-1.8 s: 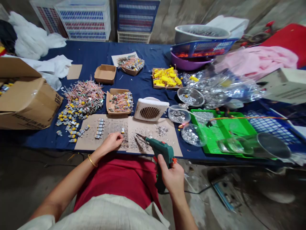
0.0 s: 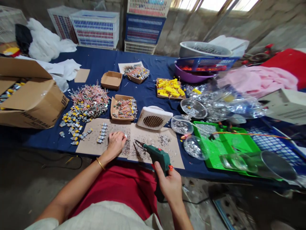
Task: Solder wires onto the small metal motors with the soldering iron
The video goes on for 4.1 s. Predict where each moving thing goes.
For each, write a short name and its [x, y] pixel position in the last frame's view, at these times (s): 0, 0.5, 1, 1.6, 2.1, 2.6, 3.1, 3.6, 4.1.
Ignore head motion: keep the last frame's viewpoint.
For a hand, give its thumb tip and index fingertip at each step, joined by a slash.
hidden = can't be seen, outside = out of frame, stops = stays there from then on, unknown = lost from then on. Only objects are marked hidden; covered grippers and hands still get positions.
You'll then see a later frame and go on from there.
green soldering gun: [160, 158] [159, 159] [151, 157] [149, 155] [148, 155] [147, 155] [150, 155] [154, 156] [170, 166]
left hand: [125, 138]/[124, 140] [124, 139]/[124, 140] [123, 141]/[124, 142] [123, 141]/[123, 142] [123, 140]/[123, 142] [123, 141]/[123, 142] [123, 141]/[123, 142] [120, 143]/[123, 140] [124, 141]/[122, 141]
right hand: [156, 162]/[158, 174] [155, 163]/[157, 174] [147, 162]/[150, 172] [145, 160]/[146, 166] [143, 160]/[145, 165] [143, 160]/[144, 162] [145, 161]/[147, 165] [150, 162]/[152, 171] [166, 171]/[164, 181]

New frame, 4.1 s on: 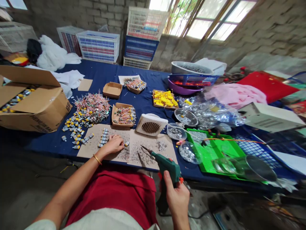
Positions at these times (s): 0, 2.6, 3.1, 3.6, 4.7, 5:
green soldering gun: [167, 167] hidden hidden hidden [174, 161] [172, 160]
row of small metal motors with yellow ends: [103, 138] [103, 138] [103, 138] hidden [122, 143] [122, 144]
left hand: [124, 146]/[121, 146] [73, 104]/[75, 105] [84, 112]/[83, 113] [110, 133]/[110, 127] [119, 138]/[121, 133] [120, 140]/[121, 135]

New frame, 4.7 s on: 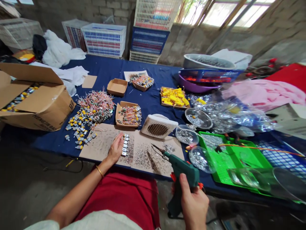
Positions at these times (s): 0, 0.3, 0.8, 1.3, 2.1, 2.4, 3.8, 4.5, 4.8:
green soldering gun: [184, 171] [182, 170] [180, 167] [178, 165] [201, 194] [202, 192] [195, 187] [195, 187] [210, 192]
thin red and white wire: [101, 131] [101, 131] [98, 130] [95, 125] [145, 163] [148, 165] [158, 160] [161, 166] [158, 161]
left hand: [123, 140]/[124, 135] [123, 142]/[125, 136] [96, 131]/[96, 130] [92, 126]/[93, 127] [144, 157]/[144, 159] [148, 157]/[148, 159] [157, 159]/[155, 162] stops

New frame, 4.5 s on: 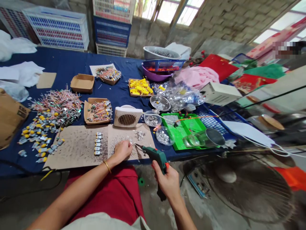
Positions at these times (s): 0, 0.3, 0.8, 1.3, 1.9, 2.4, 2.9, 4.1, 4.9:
green soldering gun: [158, 157] [167, 156] [166, 157] [172, 156] [169, 160] [166, 161] [160, 156] [156, 156] [159, 158]
thin red and white wire: [135, 149] [132, 145] [131, 144] [131, 143] [120, 146] [119, 149] [119, 146] [117, 147] [123, 142]
left hand: [130, 145]/[129, 147] [130, 144]/[130, 147] [130, 145]/[130, 147] [131, 145]/[130, 147] [119, 147]/[119, 148] [116, 153]/[118, 152] [117, 147]/[118, 148] [117, 145]/[116, 147] [121, 143]/[120, 145]
right hand: [154, 162]/[156, 169] [163, 160]/[164, 172] [162, 161]/[163, 173] [167, 160]/[167, 173] [165, 163]/[163, 175] [162, 164]/[160, 175] [157, 159]/[155, 170] [153, 159]/[150, 167] [155, 162]/[155, 173]

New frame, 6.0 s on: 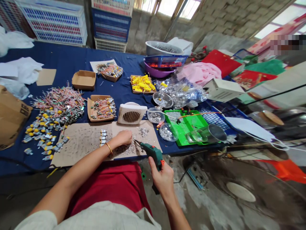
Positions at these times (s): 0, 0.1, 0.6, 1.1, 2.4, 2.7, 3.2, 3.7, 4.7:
green soldering gun: [154, 153] [154, 153] [152, 153] [154, 154] [169, 160] [145, 147] [139, 146] [132, 148] [120, 147]
thin red and white wire: [133, 139] [133, 139] [133, 139] [134, 139] hidden [93, 144] [91, 144] [95, 144] [99, 146]
right hand: [150, 158]/[151, 162] [150, 158]/[151, 162] [148, 157]/[148, 159] [150, 158]/[150, 160] [162, 164]/[162, 171] [142, 154]/[145, 165] [134, 151]/[139, 163] [129, 154]/[134, 165] [117, 153]/[130, 161]

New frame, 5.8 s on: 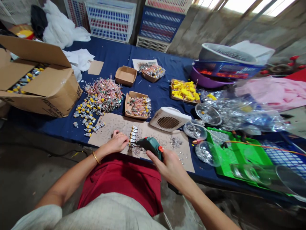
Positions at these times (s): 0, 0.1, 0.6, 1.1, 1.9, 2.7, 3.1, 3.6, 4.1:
green soldering gun: [152, 146] [152, 146] [156, 147] [165, 150] [181, 159] [178, 160] [165, 163] [165, 165] [157, 165]
left hand: [127, 141]/[127, 144] [127, 141]/[127, 144] [127, 141]/[127, 144] [126, 140]/[126, 142] [125, 136]/[124, 139] [123, 137]/[124, 137] [127, 144]/[127, 146] stops
right hand: [148, 151]/[157, 161] [147, 151]/[156, 161] [152, 152]/[165, 165] [162, 156]/[171, 171] [176, 163]/[176, 175] [175, 163]/[175, 176] [163, 168]/[164, 180] [162, 170]/[164, 182] [155, 171]/[157, 180]

